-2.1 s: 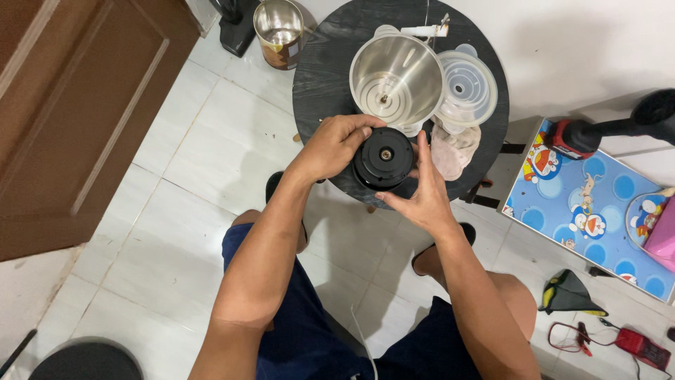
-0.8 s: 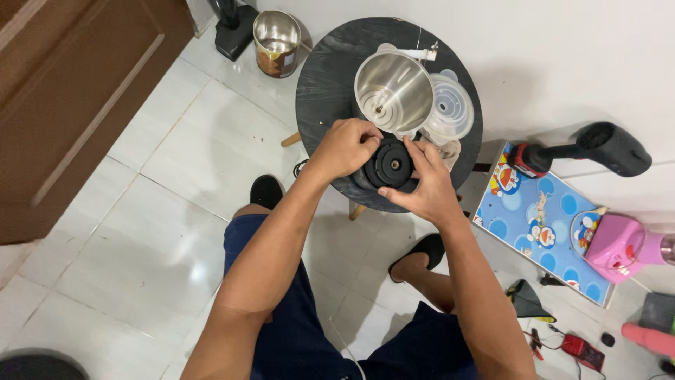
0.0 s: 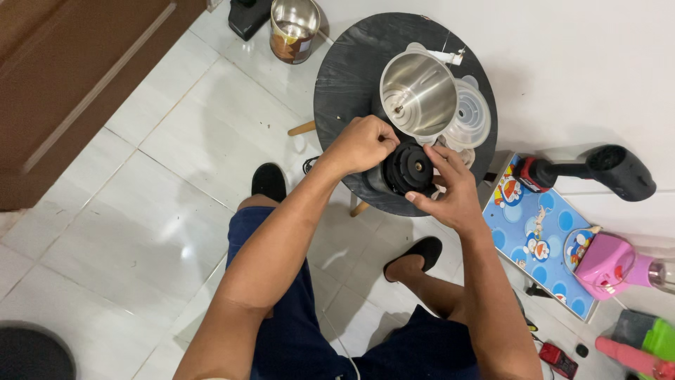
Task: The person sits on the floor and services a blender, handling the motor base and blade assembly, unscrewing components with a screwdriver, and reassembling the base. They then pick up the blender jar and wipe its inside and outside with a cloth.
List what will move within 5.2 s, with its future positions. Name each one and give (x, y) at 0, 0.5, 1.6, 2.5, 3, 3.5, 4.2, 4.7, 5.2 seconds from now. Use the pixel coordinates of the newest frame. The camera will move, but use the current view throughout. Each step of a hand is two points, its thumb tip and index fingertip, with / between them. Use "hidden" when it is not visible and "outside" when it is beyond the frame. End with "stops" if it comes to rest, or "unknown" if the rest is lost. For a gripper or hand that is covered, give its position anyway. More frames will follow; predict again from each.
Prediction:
black round blender motor base: (408, 169) (406, 170) (403, 172) (390, 168) (383, 159) (379, 152) (394, 161) stops
off-white cloth: (464, 156) (464, 156) (464, 156) (464, 156) (464, 156) (451, 165) (439, 160) (475, 127) (524, 96)
left hand: (392, 145)/(396, 143) (391, 155)/(390, 145) (377, 151)/(389, 146) (374, 194)/(387, 138) (373, 186)/(374, 125) (372, 176)/(373, 115) (384, 172)/(382, 134) (388, 183)/(393, 159) (388, 179)/(392, 158)
right hand: (408, 195)/(422, 145) (407, 197)/(419, 146) (398, 198)/(418, 151) (380, 194)/(408, 155) (399, 192)/(423, 160) (413, 188)/(424, 171) (423, 164)/(428, 163) (502, 119)/(497, 120) (591, 106)/(575, 95)

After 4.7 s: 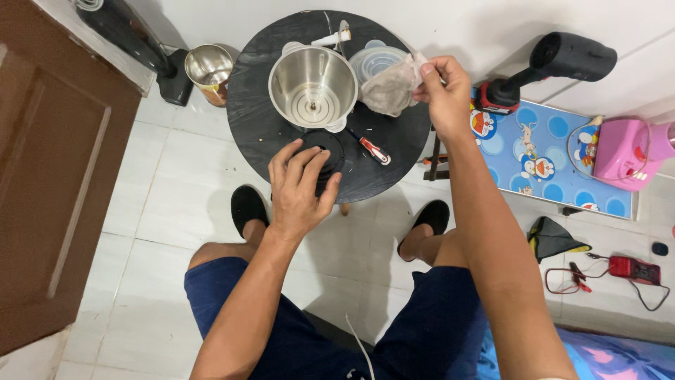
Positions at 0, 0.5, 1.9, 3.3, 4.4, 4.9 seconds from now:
off-white cloth: (392, 87) (414, 38) hidden hidden hidden hidden
screwdriver with flag-pattern handle: (370, 148) (370, 148) (370, 148) (407, 161) (304, 160) (289, 210)
small silver screw: hidden hidden (342, 170) hidden (304, 125) (320, 140)
left hand: (336, 176)/(326, 153) (335, 172)/(326, 152) (379, 225)/(374, 210) (347, 202)/(355, 171) (302, 120)/(309, 116) (312, 126)/(320, 123)
right hand: (426, 64)/(423, 66) (493, 11)/(472, 9) (436, 123)/(427, 117) (408, 164)/(403, 149) (383, 117)/(377, 98) (380, 146)/(371, 123)

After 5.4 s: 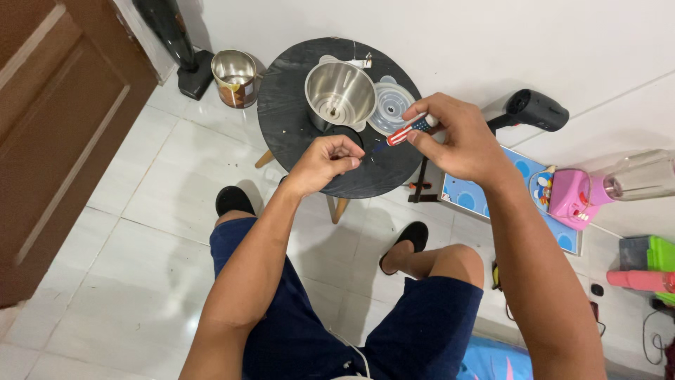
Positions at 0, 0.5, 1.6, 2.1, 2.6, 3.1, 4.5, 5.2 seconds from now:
screwdriver with flag-pattern handle: (401, 135) (373, 136) (365, 141) (361, 145) (361, 147) hidden hidden hidden
left hand: (358, 160)/(362, 154) (352, 161)/(362, 149) (347, 169)/(358, 147) (341, 161)/(352, 141) (347, 176)/(339, 123) (347, 178)/(333, 120) (342, 175)/(326, 122) (342, 176)/(326, 123)
right hand: (412, 135)/(408, 116) (382, 138)/(374, 119) (367, 145)/(364, 129) (361, 149)/(361, 134) (360, 150)/(363, 134) (359, 151)/(375, 140) (359, 150)/(362, 138) (360, 153)/(362, 141)

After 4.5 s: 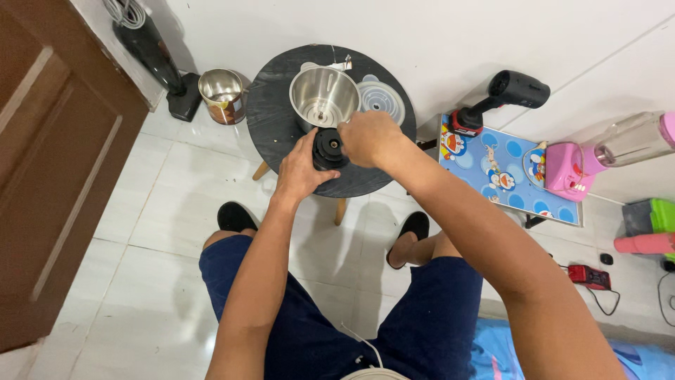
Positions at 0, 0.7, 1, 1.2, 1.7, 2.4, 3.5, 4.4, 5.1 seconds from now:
left hand: (338, 176)/(316, 127) (338, 178)/(315, 128) (338, 179)/(315, 129) (339, 180)/(314, 129) (339, 180)/(313, 129) (341, 180)/(314, 130) (352, 177)/(314, 137) stops
right hand: (350, 150)/(352, 138) (352, 152)/(352, 141) (357, 144)/(359, 141) (360, 153)/(358, 143) (360, 149)/(362, 145) (351, 149)/(361, 143) (362, 154)/(371, 145) (368, 149)/(362, 138) (372, 151)/(363, 135)

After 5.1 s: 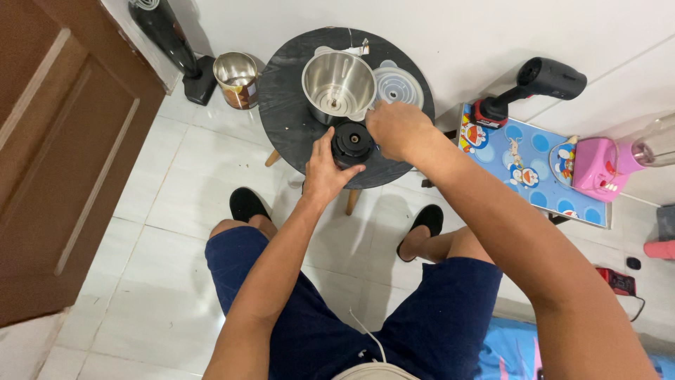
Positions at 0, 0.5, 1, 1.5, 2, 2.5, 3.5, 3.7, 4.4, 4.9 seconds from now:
screwdriver with flag-pattern handle: hidden hidden hidden hidden (396, 131) (421, 153) (409, 144) (414, 143) (398, 146) (397, 140)
left hand: (366, 168)/(331, 123) (367, 168)/(332, 124) (367, 168)/(332, 125) (368, 168)/(332, 126) (365, 169)/(321, 123) (372, 157)/(373, 141) (369, 142)/(368, 141) (386, 147)/(385, 138) (346, 145)/(351, 148) (348, 143)/(354, 145)
right hand: (387, 142)/(378, 124) (390, 137)/(391, 135) (388, 143)/(377, 122) (389, 140)/(388, 133) (403, 133)/(403, 126) (424, 156)/(422, 153) (409, 148)/(409, 144) (417, 147)/(416, 142) (405, 151)/(402, 140) (408, 146)/(402, 133)

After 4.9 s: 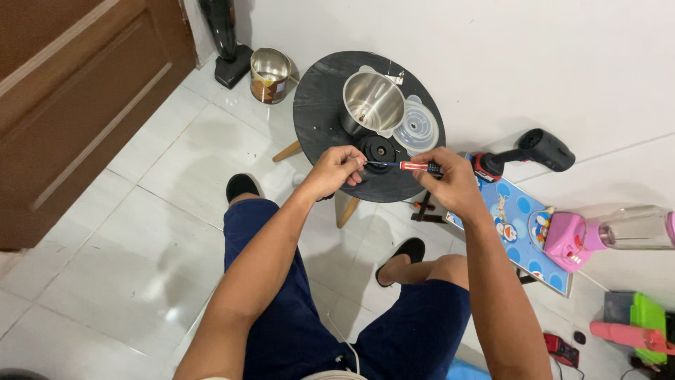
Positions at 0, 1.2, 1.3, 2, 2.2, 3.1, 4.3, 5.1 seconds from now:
screwdriver with flag-pattern handle: (410, 166) (395, 149) (394, 149) (390, 149) (389, 150) (382, 154) (380, 156) (380, 160)
left hand: (364, 157)/(368, 161) (356, 169)/(374, 159) (355, 173)/(373, 160) (358, 174)/(373, 159) (359, 175)/(373, 159) (371, 184)/(364, 132) (375, 183)/(363, 134) (375, 183)/(360, 139)
right hand: (419, 173)/(416, 161) (392, 153)/(396, 141) (392, 153)/(395, 142) (388, 154)/(392, 143) (388, 154)/(391, 143) (392, 149)/(389, 137) (383, 159)/(383, 140) (380, 155)/(392, 157)

